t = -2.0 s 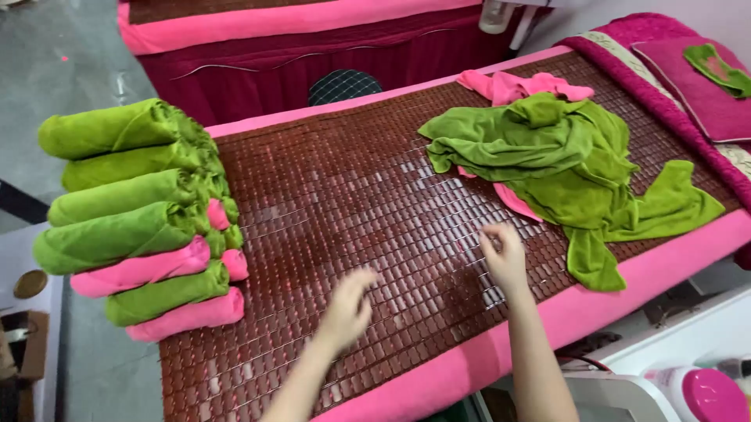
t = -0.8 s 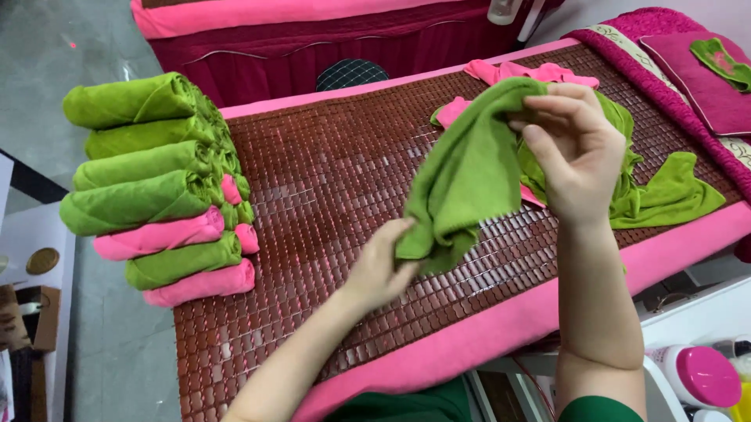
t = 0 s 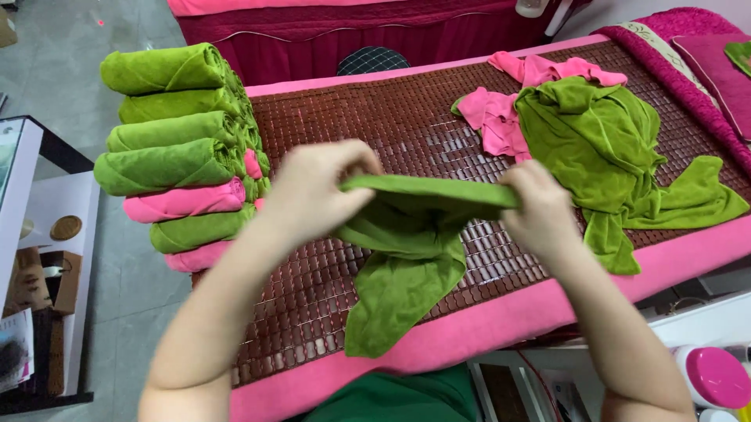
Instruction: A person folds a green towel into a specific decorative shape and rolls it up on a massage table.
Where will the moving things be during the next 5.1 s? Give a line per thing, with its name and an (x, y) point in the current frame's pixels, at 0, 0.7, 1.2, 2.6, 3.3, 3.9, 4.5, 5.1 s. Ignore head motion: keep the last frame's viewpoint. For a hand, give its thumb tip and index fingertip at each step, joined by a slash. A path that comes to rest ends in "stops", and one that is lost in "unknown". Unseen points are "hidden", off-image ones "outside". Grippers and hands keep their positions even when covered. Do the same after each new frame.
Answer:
green towel: (417, 240) (409, 228) (456, 15) (394, 190) (382, 169) (370, 159) (382, 167) (384, 170)
left hand: (365, 186)/(378, 171) (307, 131)/(309, 134) (293, 33)/(298, 38) (310, 312)/(314, 307) (301, 305)/(302, 300) (301, 302)/(301, 295) (299, 297)/(296, 287) (301, 301)/(299, 293)
right hand: (511, 200)/(500, 185) (520, 145)/(537, 152) unknown

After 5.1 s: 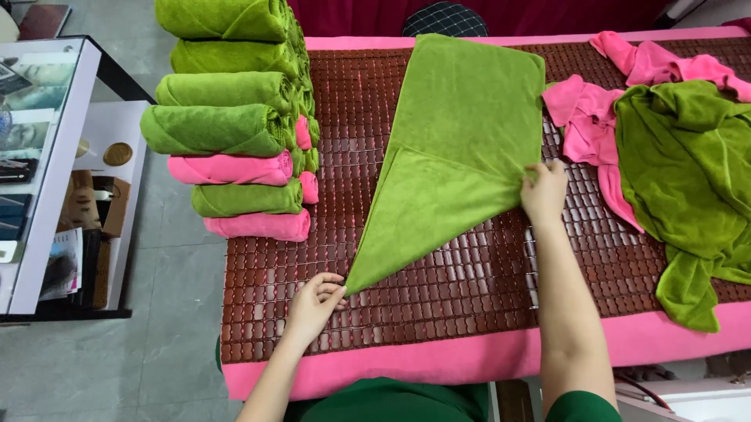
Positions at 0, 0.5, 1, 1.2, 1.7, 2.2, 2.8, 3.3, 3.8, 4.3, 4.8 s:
green towel: (452, 162) (457, 155) (454, 153) (446, 152) (450, 162) (433, 227) (423, 223) (410, 207) (398, 207) (399, 213) (473, 257)
left hand: (343, 290)/(341, 279) (344, 293)/(345, 286) (343, 289)/(342, 283) (357, 291)/(360, 277) (335, 306)/(370, 273) (304, 336)/(341, 321) (464, 296)/(478, 291) (416, 248)/(431, 215) (366, 237)/(367, 209) (377, 237)/(369, 210) (426, 255)/(435, 225)
right hand: (521, 174)/(524, 168) (418, 144)/(416, 148) (410, 135)/(411, 138) (457, 142)/(459, 141) (527, 188)/(523, 186) (520, 246)/(521, 244) (543, 165)/(548, 161) (507, 105)/(508, 89) (448, 99)/(450, 79) (496, 138)/(515, 119) (616, 283)/(651, 276)

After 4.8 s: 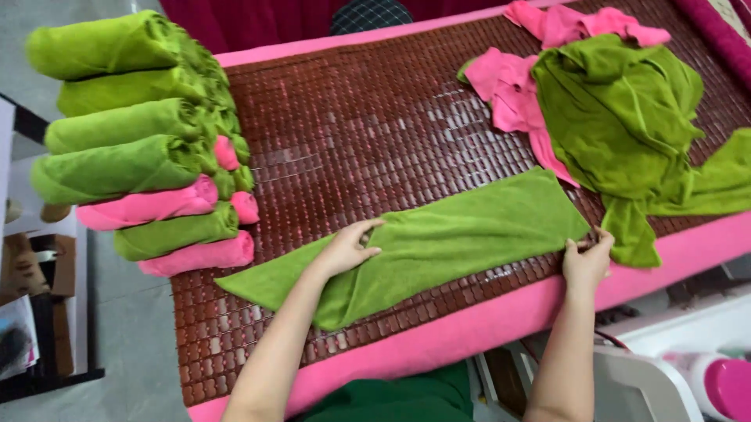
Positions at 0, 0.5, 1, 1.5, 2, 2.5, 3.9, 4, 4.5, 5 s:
left hand: (379, 252)/(382, 221) (375, 315)/(362, 261) (393, 230)/(380, 209) (378, 226)/(373, 210) (434, 272)/(417, 243) (400, 279)/(382, 247) (420, 270)/(401, 240) (419, 271)/(400, 241) (294, 296)/(276, 267) (397, 292)/(392, 258)
right hand: (567, 240)/(596, 228) (571, 209)/(576, 202) (555, 183)/(561, 178) (558, 173)/(562, 168) (458, 233)/(472, 211) (530, 191)/(551, 177) (496, 200)/(506, 178) (513, 192)/(524, 171) (522, 187)/(535, 166) (396, 255)/(388, 225)

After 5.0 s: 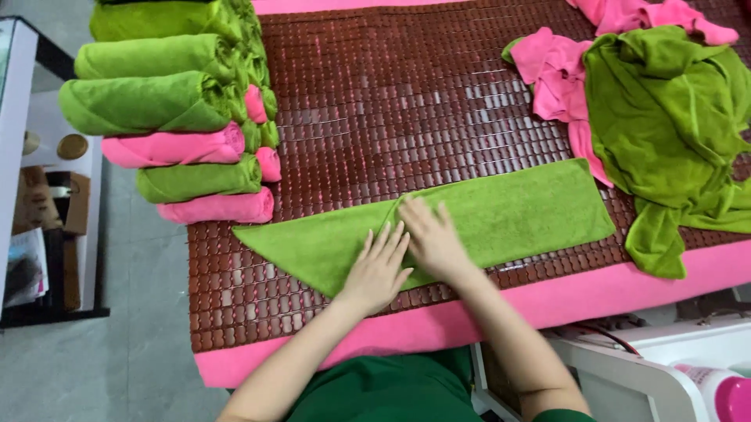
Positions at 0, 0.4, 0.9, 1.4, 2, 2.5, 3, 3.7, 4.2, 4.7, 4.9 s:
left hand: (407, 268)/(405, 233) (407, 273)/(403, 237) (358, 302)/(377, 283) (341, 272)/(360, 264) (344, 217)/(340, 199) (338, 257)/(335, 231) (372, 273)/(375, 262) (355, 281)/(361, 268) (339, 278)/(344, 266) (294, 276)/(282, 266) (340, 244)/(330, 227)
right hand: (409, 232)/(405, 200) (509, 192)/(520, 169) (598, 240)/(586, 208) (628, 229)/(622, 222) (603, 194)/(624, 191) (618, 227)/(631, 223) (619, 234)/(620, 234) (611, 236)/(634, 228) (623, 245)/(619, 237) (592, 219)/(604, 209) (524, 216)/(528, 203)

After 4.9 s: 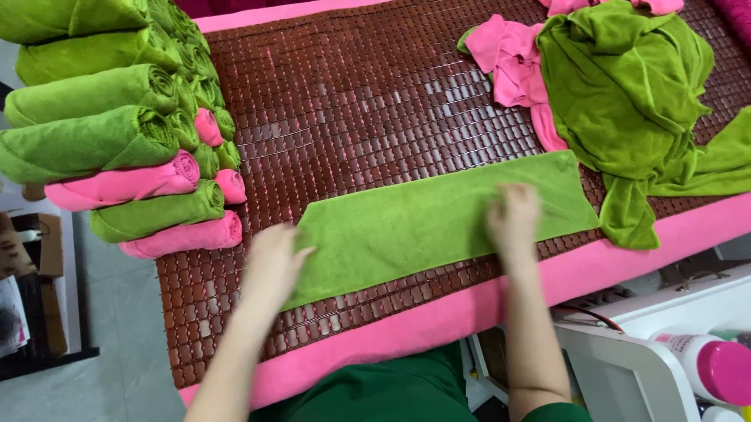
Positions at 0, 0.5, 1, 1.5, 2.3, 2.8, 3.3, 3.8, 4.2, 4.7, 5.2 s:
left hand: (315, 256)/(303, 240) (383, 228)/(375, 199) (371, 230)/(364, 200) (371, 230)/(363, 200) (365, 230)/(358, 202) (297, 247)/(289, 218) (246, 317)/(238, 316) (233, 310)/(228, 296) (370, 234)/(352, 208) (369, 235)/(350, 208) (359, 246)/(325, 220)
right hand: (496, 203)/(498, 191) (462, 186)/(474, 171) (543, 158)/(551, 149) (507, 183)/(523, 162) (514, 174)/(532, 153) (517, 175)/(536, 153) (516, 177)/(534, 155) (512, 177)/(531, 155) (394, 229)/(393, 198) (527, 177)/(545, 157) (507, 188)/(518, 165)

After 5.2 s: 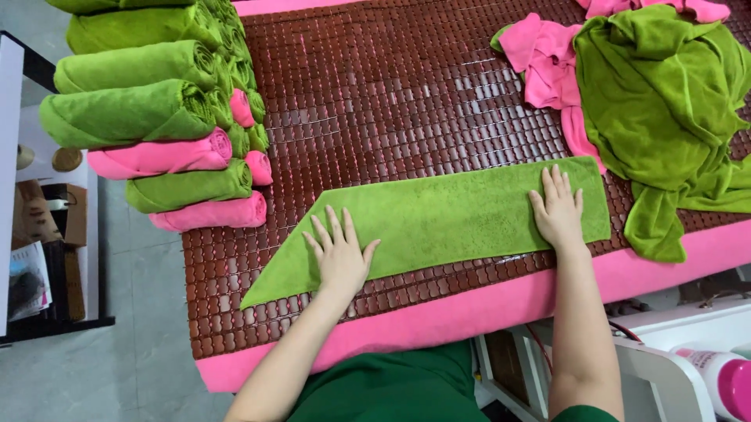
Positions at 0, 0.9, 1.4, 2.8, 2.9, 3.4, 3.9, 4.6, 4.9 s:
green towel: (437, 220) (468, 204) (460, 201) (434, 197) (431, 199) (432, 196) (433, 200) (435, 200) (434, 176)
left hand: (378, 237)/(346, 208) (416, 181)/(392, 151) (419, 178)/(401, 148) (472, 150)/(458, 124) (462, 149)/(449, 121) (395, 231)/(380, 214) (395, 219)/(388, 209) (422, 195)/(416, 167) (440, 160)/(433, 138)
right hand: (530, 190)/(543, 167) (610, 252)/(618, 241) (564, 234)/(575, 198) (427, 330)/(427, 328) (433, 328)/(435, 331) (448, 287)/(467, 280) (472, 259)/(476, 257) (466, 195)/(473, 174) (456, 161)/(456, 140)

